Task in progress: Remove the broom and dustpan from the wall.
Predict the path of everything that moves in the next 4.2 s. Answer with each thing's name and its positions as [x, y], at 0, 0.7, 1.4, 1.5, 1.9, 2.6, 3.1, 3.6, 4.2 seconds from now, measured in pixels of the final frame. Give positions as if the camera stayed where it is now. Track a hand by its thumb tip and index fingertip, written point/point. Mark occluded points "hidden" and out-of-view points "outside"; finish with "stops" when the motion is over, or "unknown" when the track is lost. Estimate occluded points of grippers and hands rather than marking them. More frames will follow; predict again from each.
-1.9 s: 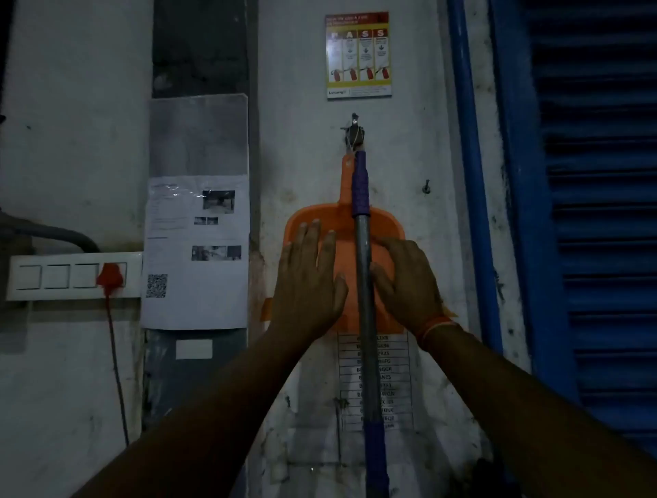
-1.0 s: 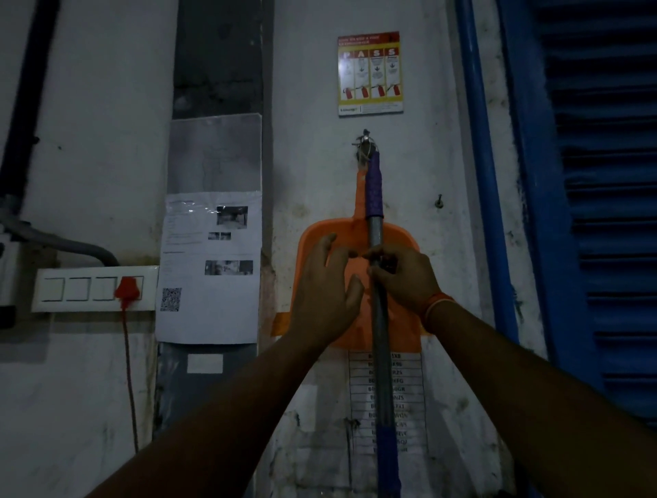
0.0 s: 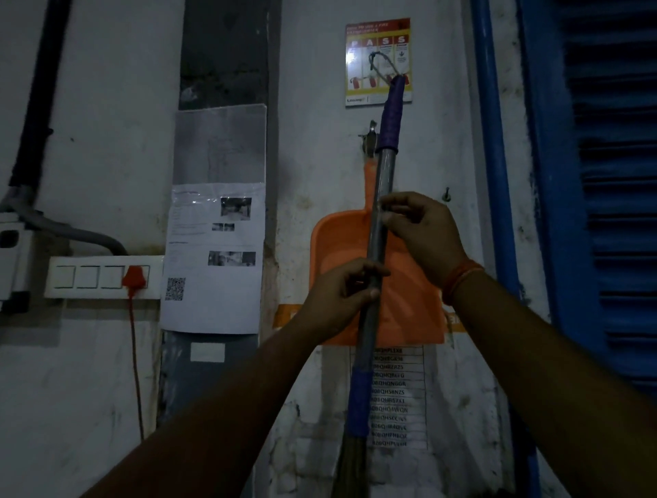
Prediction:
grass broom with purple and metal handle: [362, 368] [375, 358] [390, 323] [395, 315] [405, 314] [398, 402] [391, 387] [377, 395] [340, 421]
left hand: [374, 289]/[386, 269] [377, 262]/[386, 243] [371, 326]/[371, 314] [380, 341]/[378, 331] [395, 375]/[397, 357] [370, 427]/[389, 421] [335, 373]/[340, 352] [324, 374]/[329, 352] [304, 366]/[311, 341]
right hand: [386, 217]/[382, 202] [373, 333]/[365, 313] [394, 287]/[388, 272] [400, 282]/[396, 264] [418, 284]/[416, 269] [423, 420]/[403, 409] [422, 408]/[400, 399] [407, 421]/[385, 402] [360, 452]/[339, 430]

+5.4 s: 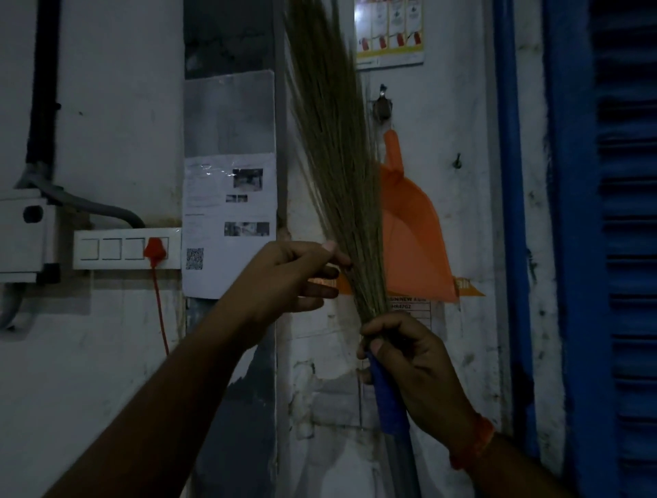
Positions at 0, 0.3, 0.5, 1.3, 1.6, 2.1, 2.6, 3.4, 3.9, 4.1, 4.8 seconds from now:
grass broom with purple and metal handle: [374, 313] [359, 322] [341, 327] [254, 358] [231, 364] [246, 464] outside [455, 269] [466, 195] [463, 186] [458, 169]
orange plastic dustpan: [406, 228] [406, 228] [406, 228] [406, 228] [406, 228] [406, 228] [406, 228] [406, 228] [379, 243] [384, 242] [379, 233]
left hand: [330, 241]/[350, 263] [296, 237]/[311, 260] [262, 243]/[279, 265] [169, 278]/[194, 299] [150, 281]/[176, 305] [103, 339]/[139, 366] [78, 489]/outside [354, 217]/[364, 220] [390, 166]/[385, 157] [381, 160]/[376, 149] [399, 153]/[404, 132]
right hand: [376, 339]/[365, 335] [370, 349]/[355, 342] [351, 353]/[336, 347] [257, 390]/[242, 385] [234, 397]/[216, 392] outside outside [450, 295]/[438, 286] [462, 209]/[454, 205] [459, 199]/[451, 195] [453, 179]/[447, 174]

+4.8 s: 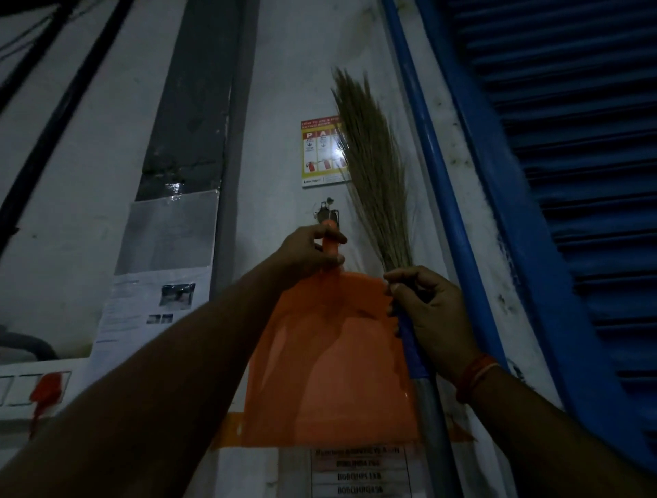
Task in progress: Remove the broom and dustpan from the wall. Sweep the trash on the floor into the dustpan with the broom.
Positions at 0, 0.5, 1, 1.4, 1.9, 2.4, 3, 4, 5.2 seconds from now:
grass broom with purple and metal handle: [399, 275] [418, 290] [432, 338] [422, 382] [390, 433] outside outside outside hidden
orange plastic dustpan: [331, 354] [330, 313] [304, 369] [265, 387] [241, 387] [208, 475] outside outside hidden
left hand: [341, 260]/[345, 239] [331, 221]/[332, 200] [286, 264]/[284, 241] [227, 281]/[219, 256] [131, 306]/[99, 285] [19, 415]/[44, 354] outside unknown
right hand: [395, 287]/[388, 282] [414, 299]/[406, 294] [403, 345]/[398, 320] [393, 396]/[389, 355] [341, 436]/[349, 387] outside outside outside unknown

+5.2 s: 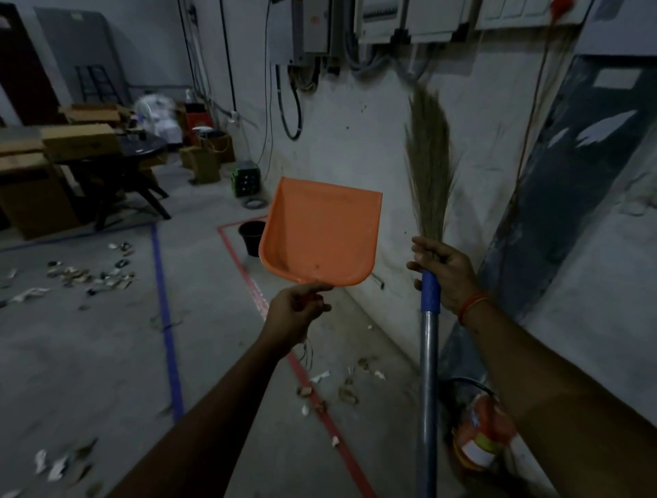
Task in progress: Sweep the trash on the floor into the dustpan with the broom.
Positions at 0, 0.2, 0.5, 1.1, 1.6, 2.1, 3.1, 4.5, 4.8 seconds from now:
grass broom with purple and metal handle: [430, 287] [420, 288] [407, 289] [383, 296] [362, 329] [365, 352] [365, 392] [421, 372] [431, 376]
orange plastic dustpan: [322, 234] [322, 256] [315, 271] [298, 288] [270, 327] [258, 377] [248, 405] [322, 380] [338, 372]
left hand: [319, 302]/[329, 287] [322, 312]/[328, 301] [315, 320]/[323, 314] [313, 346]/[312, 323] [288, 380]/[295, 368] [267, 440]/[283, 426] [262, 469]/[277, 459] [343, 432]/[354, 424] [358, 424]/[369, 414]
right hand: [415, 256]/[413, 243] [403, 270]/[402, 259] [389, 274]/[389, 258] [372, 319]/[366, 305] [361, 402]/[354, 386] [373, 426]/[363, 415] [381, 470]/[373, 445] [451, 423]/[443, 417] [462, 420]/[453, 415]

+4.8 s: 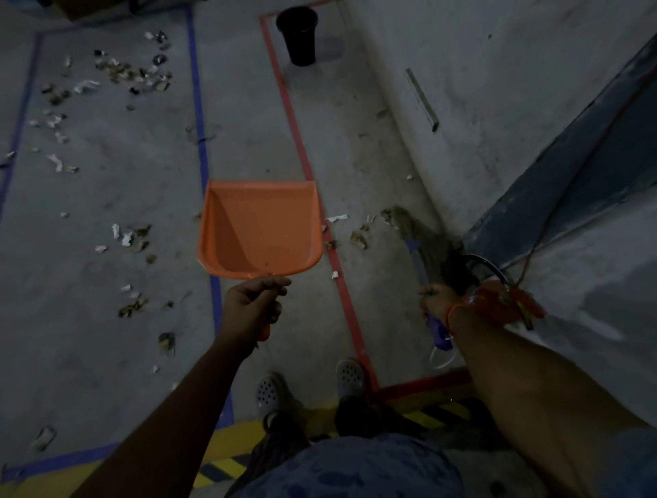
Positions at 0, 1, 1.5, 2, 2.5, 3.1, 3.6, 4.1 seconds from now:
grass broom with purple and metal handle: [416, 255] [406, 272] [303, 268] [297, 307] [271, 274] [395, 196] [421, 173] [399, 173]
orange plastic dustpan: [261, 231] [227, 236] [181, 247] [134, 245] [125, 245] [219, 173] [277, 119] [255, 133]
left hand: [270, 290]/[285, 284] [243, 294]/[257, 287] [201, 305]/[215, 296] [151, 306]/[167, 298] [145, 302]/[159, 296] [238, 225]/[250, 219] [291, 174]/[303, 167] [272, 186]/[284, 179]
right hand: [429, 307]/[422, 299] [417, 322]/[413, 314] [340, 331]/[332, 325] [310, 372]/[303, 367] [299, 347]/[294, 338] [406, 250]/[403, 242] [431, 207]/[427, 203] [416, 220]/[412, 215]

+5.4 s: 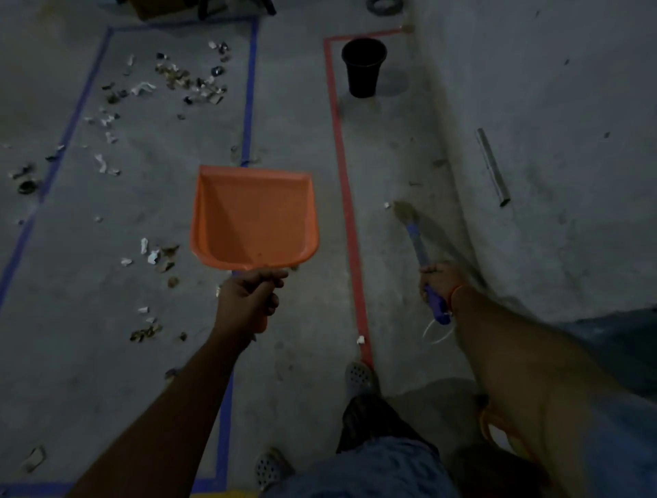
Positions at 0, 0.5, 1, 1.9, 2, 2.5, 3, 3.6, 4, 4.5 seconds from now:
grass broom with purple and metal handle: [417, 240] [356, 237] [316, 253] [205, 368] [180, 383] [240, 477] outside [67, 457] [38, 392] [142, 350]
orange plastic dustpan: [255, 221] [228, 202] [151, 226] [10, 331] outside outside outside outside outside outside
left hand: [269, 284]/[283, 277] [250, 262]/[264, 255] [181, 286]/[195, 275] [31, 398]/[46, 393] [19, 421]/[34, 417] outside outside outside outside outside
right hand: [429, 283]/[425, 276] [384, 282]/[377, 277] [341, 304]/[336, 298] [219, 438]/[213, 430] [206, 453]/[198, 447] outside outside outside [65, 471]/[63, 464] [150, 402]/[144, 399]

